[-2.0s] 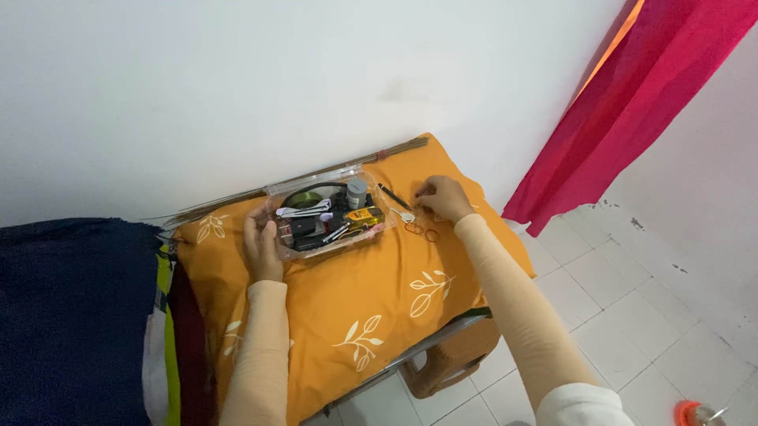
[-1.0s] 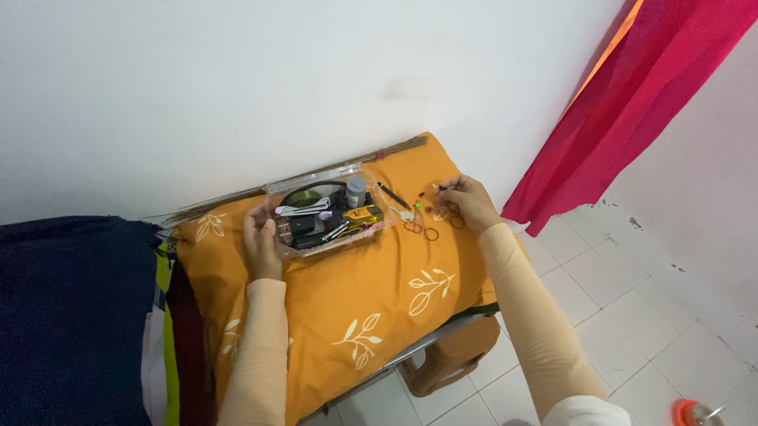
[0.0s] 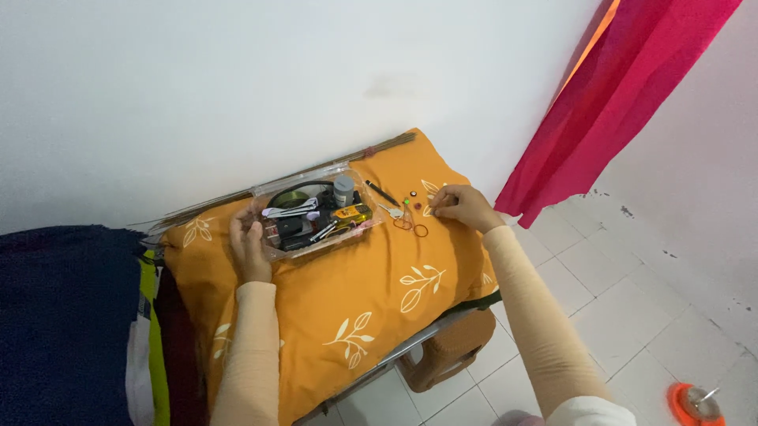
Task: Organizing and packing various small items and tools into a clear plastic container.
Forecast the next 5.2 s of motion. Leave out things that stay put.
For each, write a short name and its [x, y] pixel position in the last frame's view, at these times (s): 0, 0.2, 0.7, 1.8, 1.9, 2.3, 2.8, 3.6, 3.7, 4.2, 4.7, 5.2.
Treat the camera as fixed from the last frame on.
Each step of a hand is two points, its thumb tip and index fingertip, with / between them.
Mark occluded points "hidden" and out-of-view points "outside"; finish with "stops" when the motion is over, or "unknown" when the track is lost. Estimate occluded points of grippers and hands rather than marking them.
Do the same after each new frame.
red rubber band: [447, 217] [447, 217] [446, 217] [417, 188] [415, 186] [392, 189] stops
left hand: [254, 225]/[253, 207] [256, 224]/[253, 207] [257, 224]/[255, 205] [257, 225]/[256, 208] [257, 224]/[256, 207] [259, 225]/[255, 207] [254, 225]/[254, 205] [256, 223]/[252, 207] [254, 223]/[251, 206] [252, 223]/[248, 201] [279, 197]/[265, 177] [428, 188]/[425, 175]
right hand: [436, 213]/[434, 207] [439, 200]/[442, 202] [447, 197]/[449, 206] [427, 204]/[433, 204] [420, 192]/[424, 193] [409, 187]/[409, 187] [421, 182]/[409, 184] [433, 176]/[422, 191] stops

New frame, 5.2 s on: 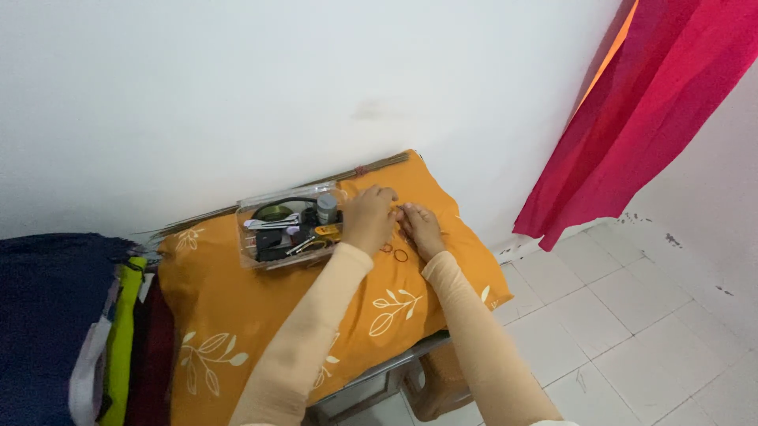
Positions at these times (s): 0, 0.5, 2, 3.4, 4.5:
left hand: [397, 212]/[394, 199] [393, 209]/[391, 207] [315, 228]/[313, 227] [229, 229]/[236, 207] [230, 230]/[234, 208]
right hand: [408, 202]/[400, 215] [404, 205]/[396, 218] [388, 218]/[398, 218] [380, 228]/[397, 226] [380, 226]/[394, 221]

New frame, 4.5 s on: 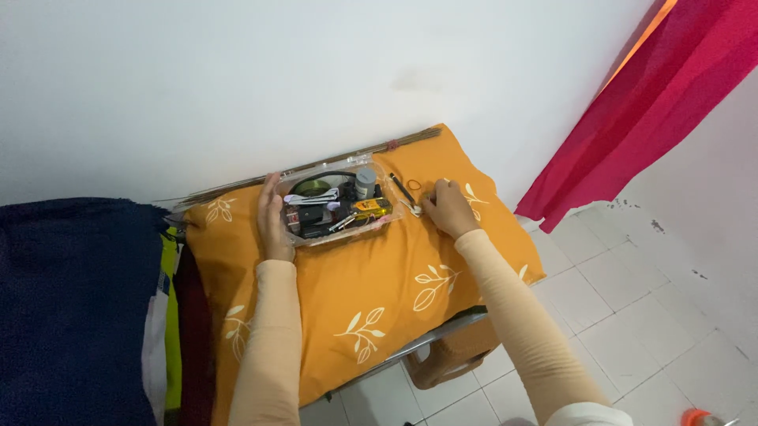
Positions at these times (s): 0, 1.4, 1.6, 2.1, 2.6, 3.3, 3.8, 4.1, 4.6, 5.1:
right hand: [422, 200]/[437, 196] [422, 218]/[439, 218] [421, 218]/[432, 218] [446, 189]/[448, 193] [343, 189]/[344, 184] [410, 164]/[418, 166] [437, 203]/[439, 204] [525, 190]/[518, 184] [458, 182]/[458, 178] [404, 193]/[411, 188]

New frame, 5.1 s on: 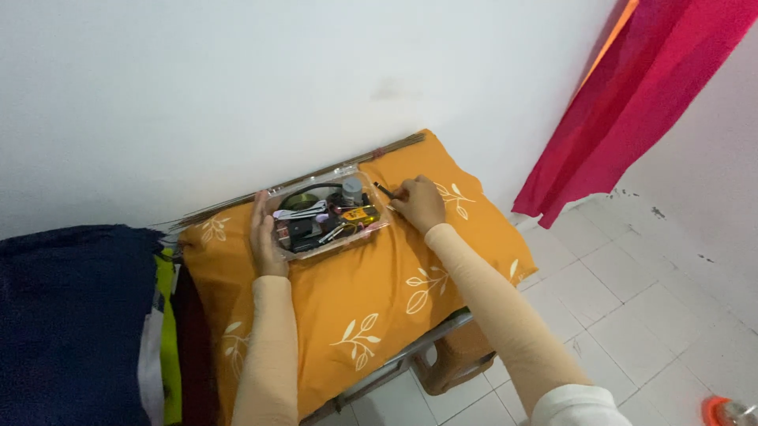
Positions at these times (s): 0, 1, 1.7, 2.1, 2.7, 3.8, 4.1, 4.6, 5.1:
black pen: [388, 194] [398, 179] hidden hidden hidden hidden hidden hidden hidden
right hand: [393, 201]/[399, 196] [399, 191]/[404, 191] [349, 213]/[345, 203] [355, 190]/[351, 175] [361, 164]/[346, 164] [362, 188]/[353, 175] [382, 181]/[366, 180] [374, 228]/[371, 199] [453, 186]/[481, 157]

